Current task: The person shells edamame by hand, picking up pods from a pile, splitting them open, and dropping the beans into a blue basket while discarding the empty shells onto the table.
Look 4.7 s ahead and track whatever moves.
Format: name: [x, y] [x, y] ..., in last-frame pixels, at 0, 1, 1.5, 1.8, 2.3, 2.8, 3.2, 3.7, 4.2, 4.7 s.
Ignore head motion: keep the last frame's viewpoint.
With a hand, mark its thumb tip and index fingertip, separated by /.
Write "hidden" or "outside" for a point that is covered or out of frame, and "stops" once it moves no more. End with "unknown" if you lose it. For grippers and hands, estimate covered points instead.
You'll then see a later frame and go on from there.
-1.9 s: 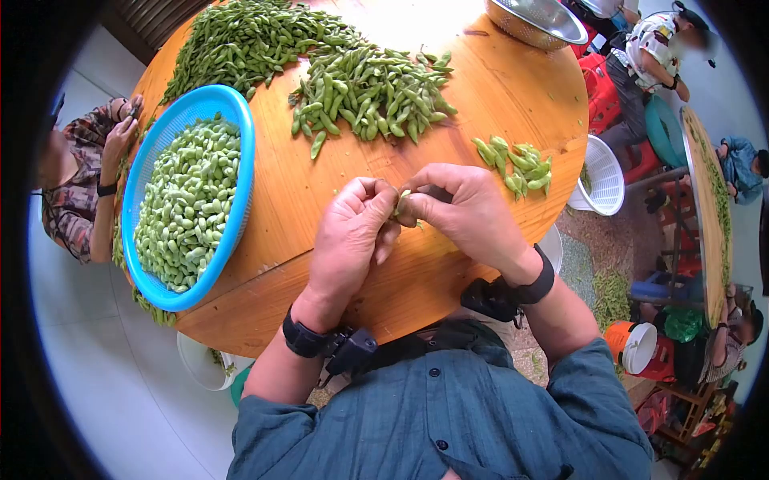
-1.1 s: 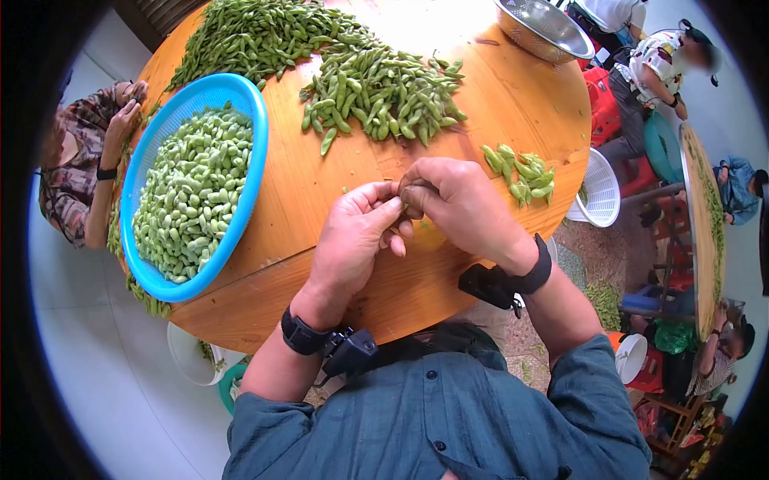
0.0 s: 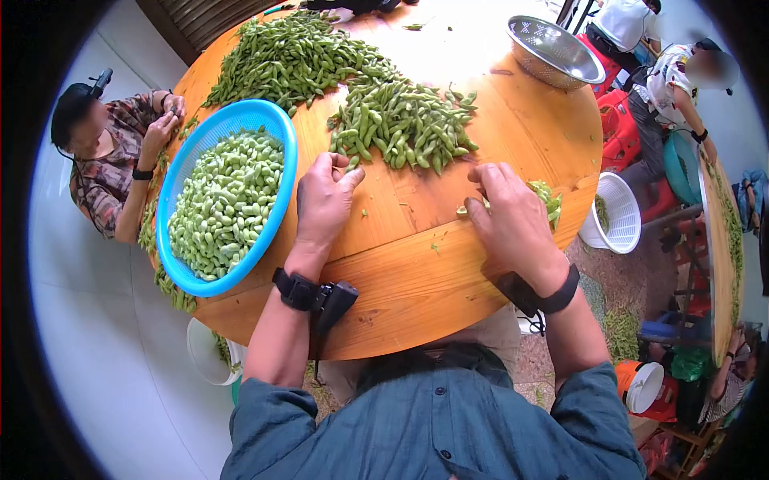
small dark-handled knife: [466, 209] [454, 220] hidden hidden hidden [479, 250] [475, 250] [471, 249] [469, 247] [465, 245]
green edamame pod: [466, 210] [488, 198] stops
green edamame pod: [352, 163] [436, 222] [435, 225] [438, 221] [441, 225] [434, 227] [422, 221] stops
left hand: [360, 169]/[351, 171] [426, 225]/[425, 231] [424, 221]/[429, 230] [426, 213]/[424, 215] [438, 233]/[430, 225] [421, 219]/[432, 227] [419, 209]/[423, 222] [422, 212]/[427, 227] [421, 208]/[427, 221] [415, 209]/[423, 224]
right hand: [477, 201]/[480, 184] [455, 220]/[449, 216] [447, 222]/[444, 220] [454, 221]/[449, 226] [456, 226]/[452, 230] [453, 227]/[441, 232] [454, 217]/[454, 223] [432, 220]/[437, 225] [432, 221]/[426, 212] [425, 216]/[428, 218]

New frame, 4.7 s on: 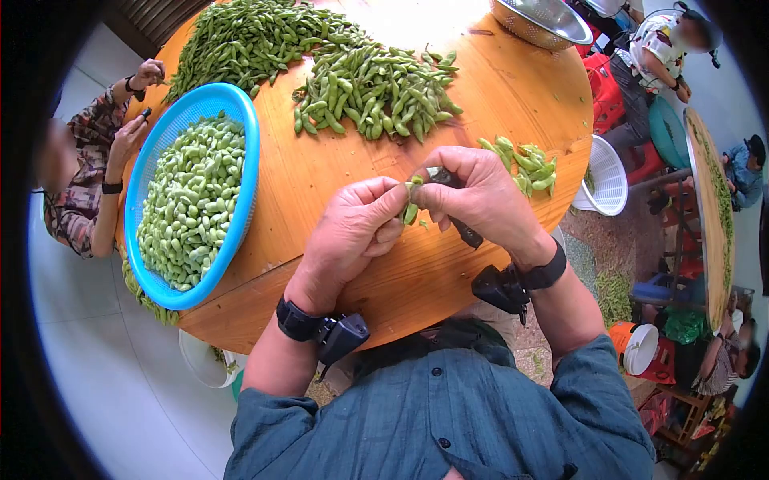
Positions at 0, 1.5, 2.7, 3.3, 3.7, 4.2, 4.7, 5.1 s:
small dark-handled knife: [460, 221] [514, 166] [463, 191] [436, 199] hidden hidden hidden [454, 203]
green edamame pod: [412, 200] [488, 170] stops
green edamame pod: hidden hidden [404, 171] [421, 199] [422, 209] [421, 201] [410, 197] [416, 199]
left hand: [399, 184]/[409, 200] [250, 172]/[258, 162] [398, 170]/[402, 171] [416, 208]/[412, 208] [412, 206]/[412, 202] [414, 201]/[410, 204] [391, 178]/[405, 195] [401, 185]/[409, 203]
right hand: [412, 192]/[415, 193] [507, 160]/[509, 158] [459, 187]/[448, 161] [434, 202]/[431, 193] [440, 207]/[434, 203] [436, 204]/[429, 209] [426, 198]/[428, 200] [424, 200]/[431, 194]

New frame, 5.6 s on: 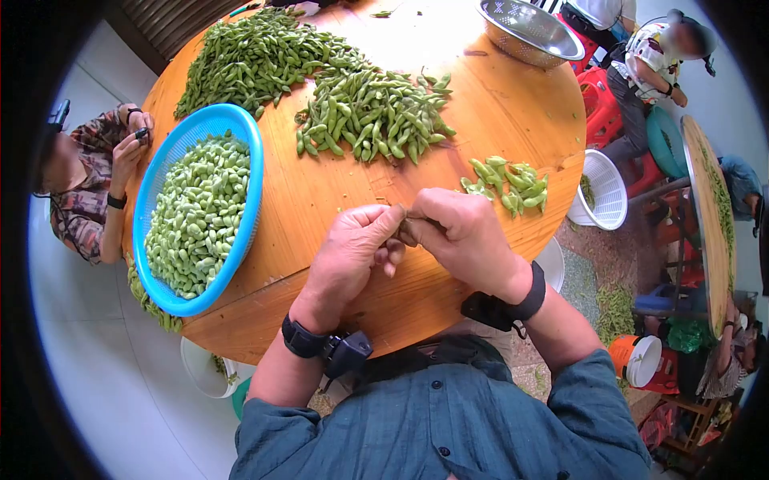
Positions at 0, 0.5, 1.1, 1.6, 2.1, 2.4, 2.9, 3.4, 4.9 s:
small dark-handled knife: [433, 223] [463, 200] [439, 203] [419, 207] [417, 203] [421, 202] [435, 212] [459, 250] [461, 250]
green edamame pod: [404, 218] [441, 198] hidden hidden hidden hidden hidden hidden hidden
long green edamame pod: hidden hidden hidden [383, 194] [395, 200] [403, 203] [411, 216] [414, 227] [410, 232]
left hand: [396, 204]/[409, 234] [397, 190]/[404, 192] [375, 155]/[363, 160] [368, 197]/[376, 194] [386, 207]/[392, 208] [398, 215]/[400, 216] [406, 230]/[399, 227] [408, 236]/[408, 239] [396, 223]/[410, 233]
right hand: [412, 223]/[425, 223] [449, 197]/[458, 195] [462, 212]/[455, 195] [421, 211]/[406, 202] [416, 206]/[404, 203] [422, 203]/[412, 196] [425, 214]/[414, 207] [426, 224]/[411, 221] [429, 220]/[415, 223]

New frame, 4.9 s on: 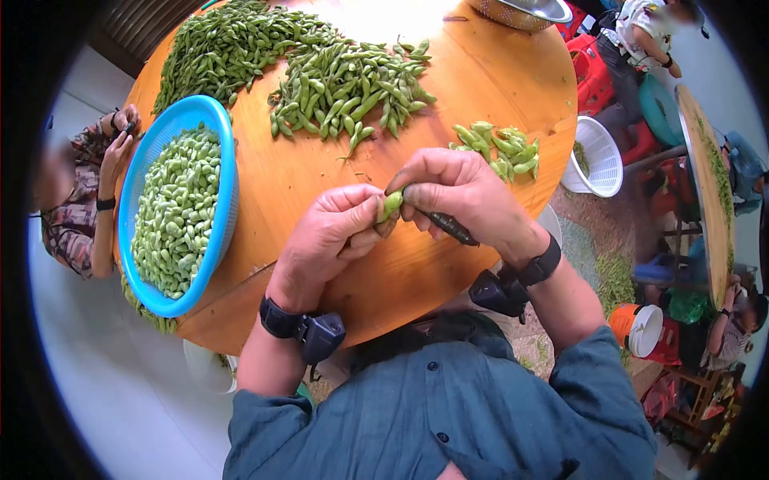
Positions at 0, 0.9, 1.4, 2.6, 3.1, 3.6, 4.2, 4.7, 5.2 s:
small dark-handled knife: [446, 223] [433, 218] [418, 205] [423, 202] [417, 201] [415, 193] [418, 184] [411, 178] [422, 190]
long green edamame pod: [389, 206] [384, 201] [368, 190] [379, 182] [378, 186] [368, 187] [372, 167] [368, 159] [377, 166]
left hand: [374, 199]/[390, 208] [369, 186]/[387, 205] [354, 170]/[374, 192] [364, 170]/[372, 196] [367, 174]/[370, 201] [350, 168]/[369, 185] [364, 177]/[367, 183] [367, 170]/[378, 186] [365, 180]/[380, 175]
right hand: [409, 193]/[394, 197] [398, 187]/[390, 192] [384, 174]/[379, 179] [385, 176]/[383, 187] [378, 175]/[382, 182] [379, 171]/[380, 170] [383, 170]/[389, 166] [379, 162]/[388, 160] [385, 165]/[393, 163]

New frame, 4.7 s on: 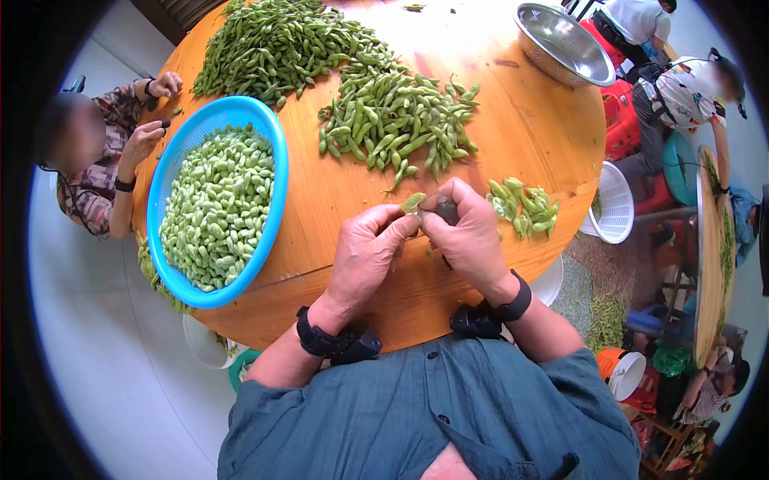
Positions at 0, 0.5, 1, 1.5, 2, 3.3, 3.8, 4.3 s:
small dark-handled knife: [447, 228] [454, 241] [524, 205] [493, 209] [457, 214] [439, 218] [433, 217] [439, 221]
long green edamame pod: [413, 204] [419, 211] [499, 201] hidden hidden hidden hidden hidden
green edamame pod with stem: [400, 173] [400, 173] [400, 173] [400, 173] [417, 204] [420, 216] [421, 221] [420, 227]
left hand: [412, 215]/[417, 228] [408, 222]/[419, 217] [266, 215]/[270, 196] [399, 181]/[389, 166] [411, 209]/[410, 204] [417, 224]/[411, 225] stops
right hand: [423, 209]/[430, 208] [428, 213]/[434, 211] [512, 201]/[516, 191] [458, 221]/[453, 207] [451, 212]/[444, 194] [436, 221]/[434, 210] [433, 219]/[429, 210] [432, 226]/[424, 224]

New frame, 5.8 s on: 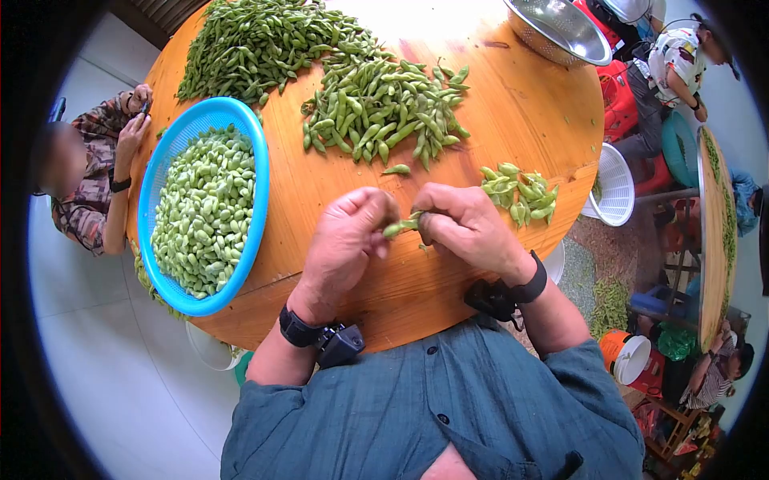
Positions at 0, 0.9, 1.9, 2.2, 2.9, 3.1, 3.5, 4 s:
small dark-handled knife: [429, 217] [434, 213] [442, 210] [448, 240] [456, 237] [455, 242] [436, 223] [432, 222]
green edamame pod with stem: [401, 226] [397, 233] [410, 218] [407, 222] [410, 221] [408, 207] [409, 201] [415, 209]
left hand: [382, 194]/[393, 204] [389, 206]/[389, 213] [403, 221]/[400, 219] [396, 220]/[394, 217] [396, 218]/[400, 217] [393, 213]/[401, 215] [396, 214]/[402, 209] [409, 226]/[403, 225]
right hand: [429, 220]/[420, 222] [405, 221]/[410, 208] [418, 211]/[425, 204] [416, 208]/[424, 208] [416, 212]/[427, 205] [427, 205]/[424, 197] [433, 224]/[423, 210] [428, 224]/[427, 214]

